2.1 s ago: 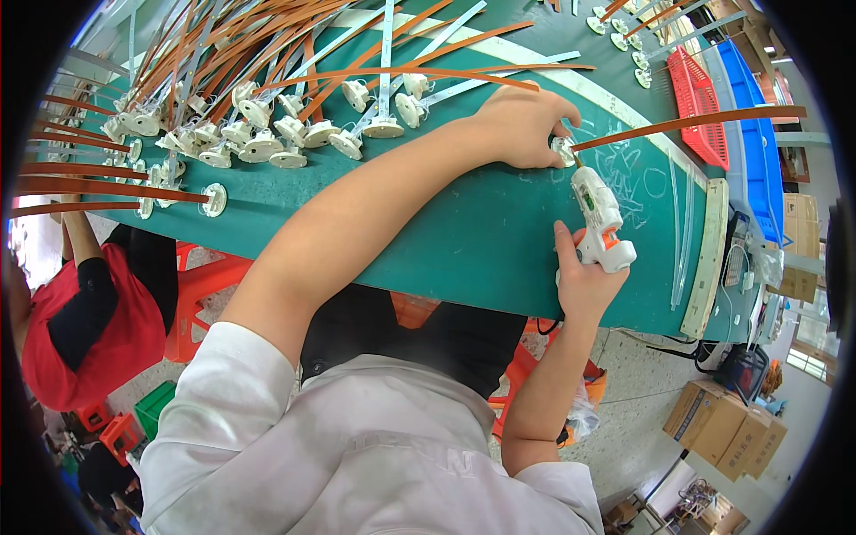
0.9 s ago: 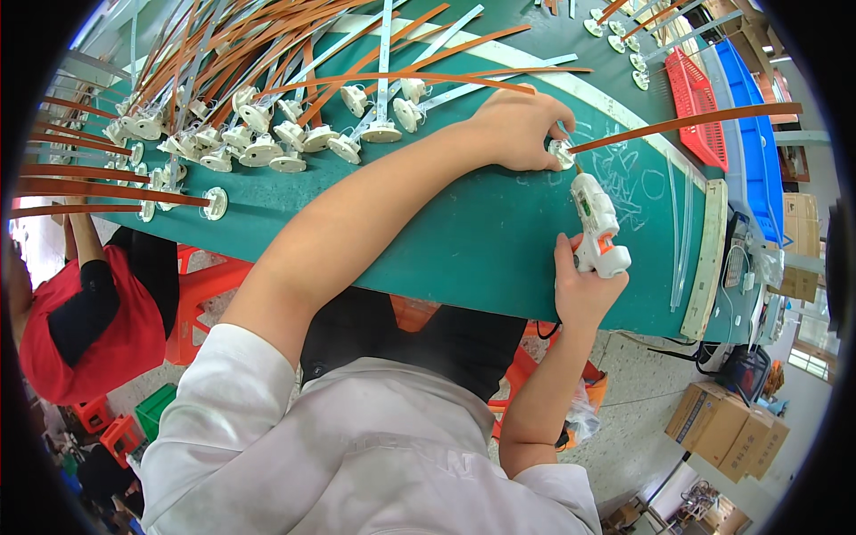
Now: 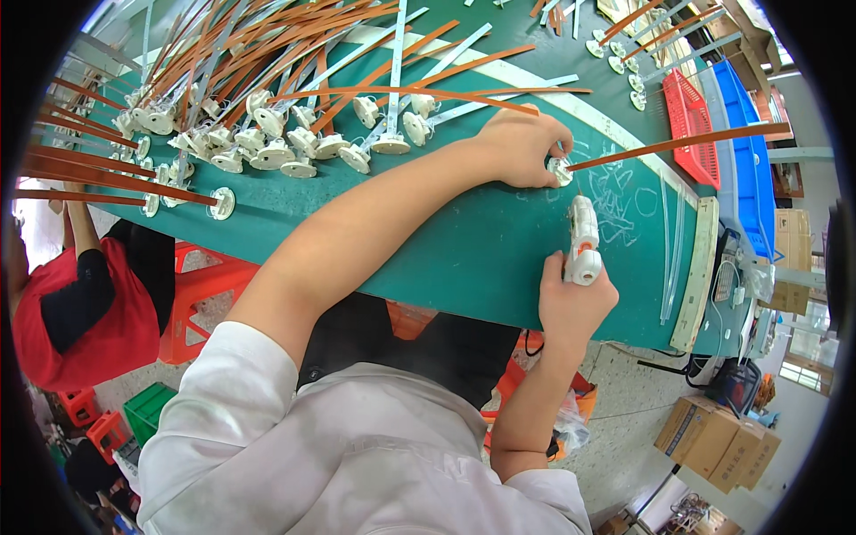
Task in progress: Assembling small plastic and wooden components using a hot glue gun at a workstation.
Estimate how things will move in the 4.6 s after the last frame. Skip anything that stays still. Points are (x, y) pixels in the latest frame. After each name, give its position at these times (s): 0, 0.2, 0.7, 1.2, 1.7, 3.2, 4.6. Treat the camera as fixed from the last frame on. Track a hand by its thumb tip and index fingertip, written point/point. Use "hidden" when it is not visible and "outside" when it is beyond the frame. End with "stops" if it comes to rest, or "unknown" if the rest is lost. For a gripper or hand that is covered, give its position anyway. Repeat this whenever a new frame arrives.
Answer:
brown-backed strip on round white base: (669, 144) (671, 149) (671, 148) (689, 64) (683, 68) (680, 55) (680, 55)
brown-backed strip on round white base: (399, 90) (399, 90) (399, 90) (399, 90) (399, 90) (385, 69) (685, 179)
left hand: (555, 185)/(563, 155) (556, 185)/(565, 156) (565, 191)/(573, 148) (597, 178)/(575, 132) (591, 171)/(573, 133) (580, 178)/(576, 159) (560, 172)/(577, 139)
right hand: (567, 253)/(577, 258) (584, 252)/(608, 254) (595, 165)/(606, 163) (636, 72)/(645, 84) (633, 77)/(644, 91) (593, 26)/(540, 36) (708, 174)/(707, 172)

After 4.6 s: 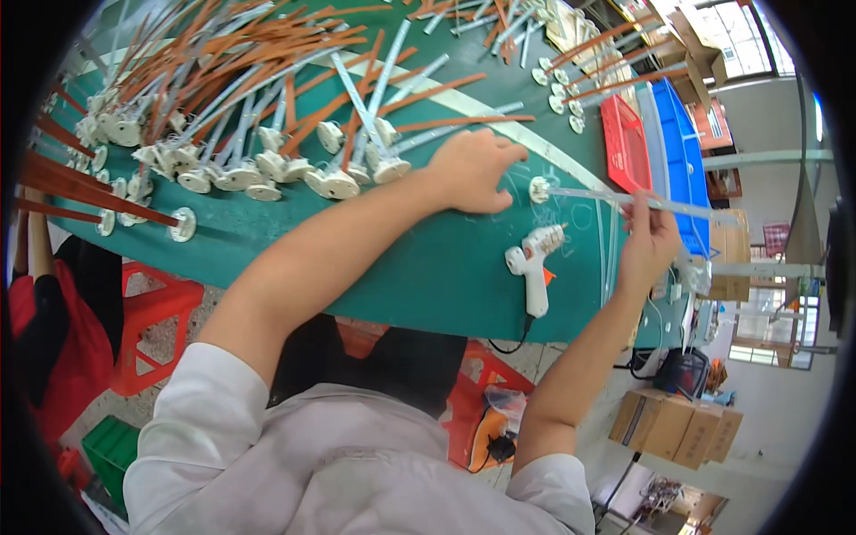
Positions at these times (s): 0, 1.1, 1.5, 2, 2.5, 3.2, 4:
white hot glue gun: (534, 261) (534, 261) (534, 261) (581, 266) (558, 260) (554, 249) (556, 249)
brown-backed strip on round white base: (623, 199) (613, 171) (614, 171) (620, 173) (621, 172) (622, 172) hidden
left hand: (506, 195)/(523, 164) (511, 207)/(523, 180) stops
right hand: (644, 192)/(644, 190) (536, 220)/(538, 202) (555, 257)/(564, 233) (563, 285)/(566, 263) (540, 268)/(541, 256) (534, 255)/(536, 252) (538, 251)/(538, 258)

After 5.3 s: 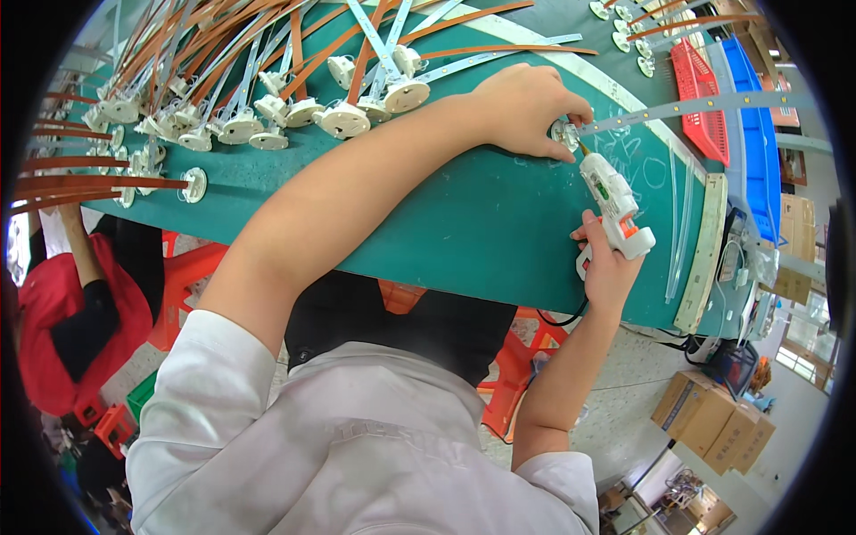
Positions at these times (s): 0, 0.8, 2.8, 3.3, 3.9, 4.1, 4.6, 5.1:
brown-backed strip on round white base: (679, 108) (635, 98) (636, 95) (630, 92) (622, 90) stops
left hand: (566, 156)/(584, 125) (555, 143)/(599, 108) (556, 146)/(589, 115) stops

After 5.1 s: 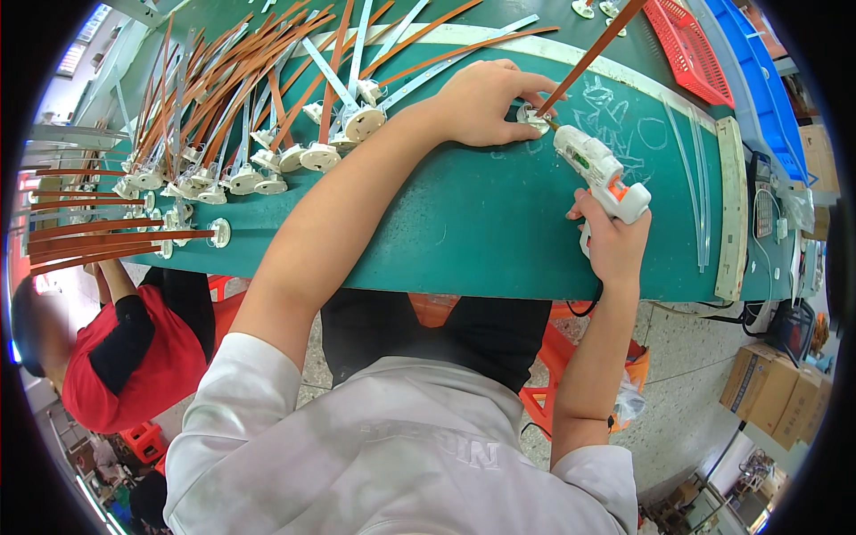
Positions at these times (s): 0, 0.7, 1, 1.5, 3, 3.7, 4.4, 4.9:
white hot glue gun: (599, 173) (597, 174) (597, 175) (592, 175) (604, 183) (598, 202) stops
brown-backed strip on round white base: (591, 55) (593, 53) (593, 52) (592, 53) (643, 51) (642, 73) (705, 23) (690, 23)
left hand: (538, 131)/(563, 97) (538, 131)/(564, 97) (538, 133)/(564, 96) (537, 134)/(562, 99) (541, 145)/(563, 99) (550, 152)/(577, 93) (562, 124)/(569, 90) (560, 123)/(561, 96)
right hand: (584, 194)/(583, 189) (583, 195)/(581, 197) (580, 194)/(581, 195) (577, 196)/(579, 199) (599, 209)/(611, 209) (566, 105)/(584, 98) (654, 34)/(658, 41) (645, 37)/(654, 47)

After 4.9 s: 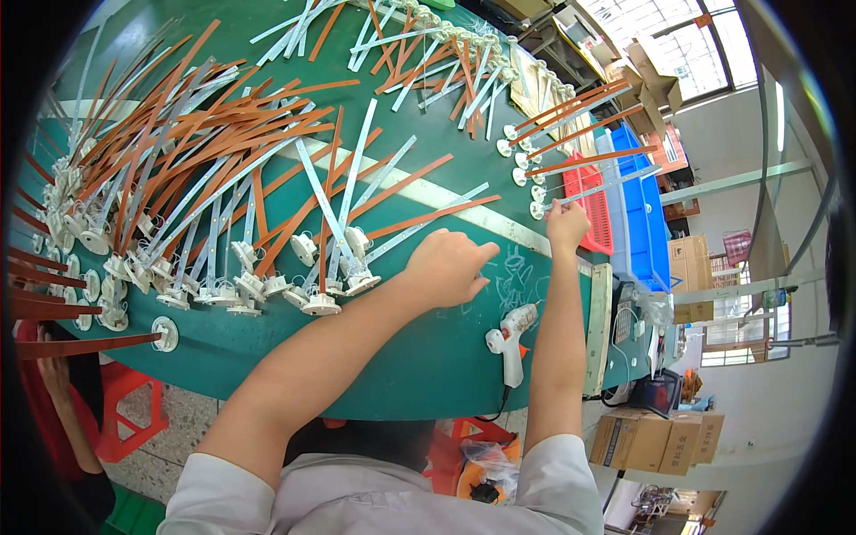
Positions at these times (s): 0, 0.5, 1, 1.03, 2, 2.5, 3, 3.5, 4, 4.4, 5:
white hot glue gun: (510, 338) (510, 338) (510, 338) (510, 338) (510, 338) (510, 338) (510, 338) (510, 338) (511, 330) (563, 361) (548, 363)
brown-backed strip on round white base: (326, 207) (326, 207) (343, 203) (345, 199) (578, 285) (568, 282) (574, 262) (566, 267) (603, 262) stops
left hand: (482, 281)/(488, 259) (486, 281)/(489, 258) (488, 277)/(488, 264) (493, 278)/(495, 265) (477, 306)/(503, 262) (470, 306)/(483, 275) (467, 306)/(478, 273) (464, 307)/(474, 277) (468, 305)/(477, 274) (468, 304)/(481, 270) (469, 301)/(485, 267)
right hand: (557, 198)/(561, 206) (538, 209)/(543, 212) (365, 230)/(379, 222) (370, 230)/(384, 224) (503, 291)/(507, 285) (493, 290)/(498, 282) (490, 287)/(497, 280) (487, 291)/(494, 284) (512, 356)/(537, 322) (557, 386)/(553, 347) (553, 378)/(537, 362)

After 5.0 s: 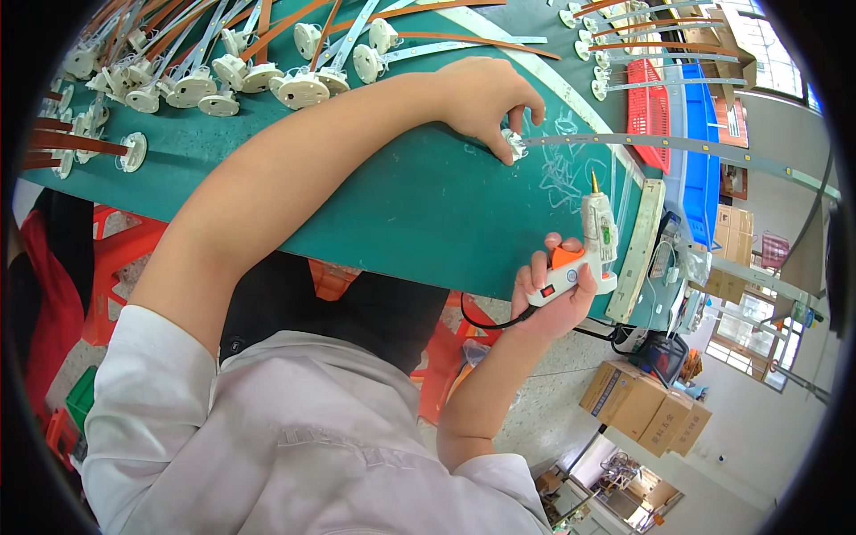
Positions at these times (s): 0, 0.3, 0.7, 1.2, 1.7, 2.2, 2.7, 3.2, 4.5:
white hot glue gun: (590, 251) (585, 259) (545, 222) (538, 214) (527, 211) stops
right hand: (591, 272)/(577, 246) (572, 273)/(555, 251) (531, 238)/(529, 220) (520, 229)/(516, 216) (507, 216)/(502, 229) (507, 216)/(502, 232) (503, 215)/(504, 230) (507, 217)/(509, 228) (507, 216)/(515, 219)

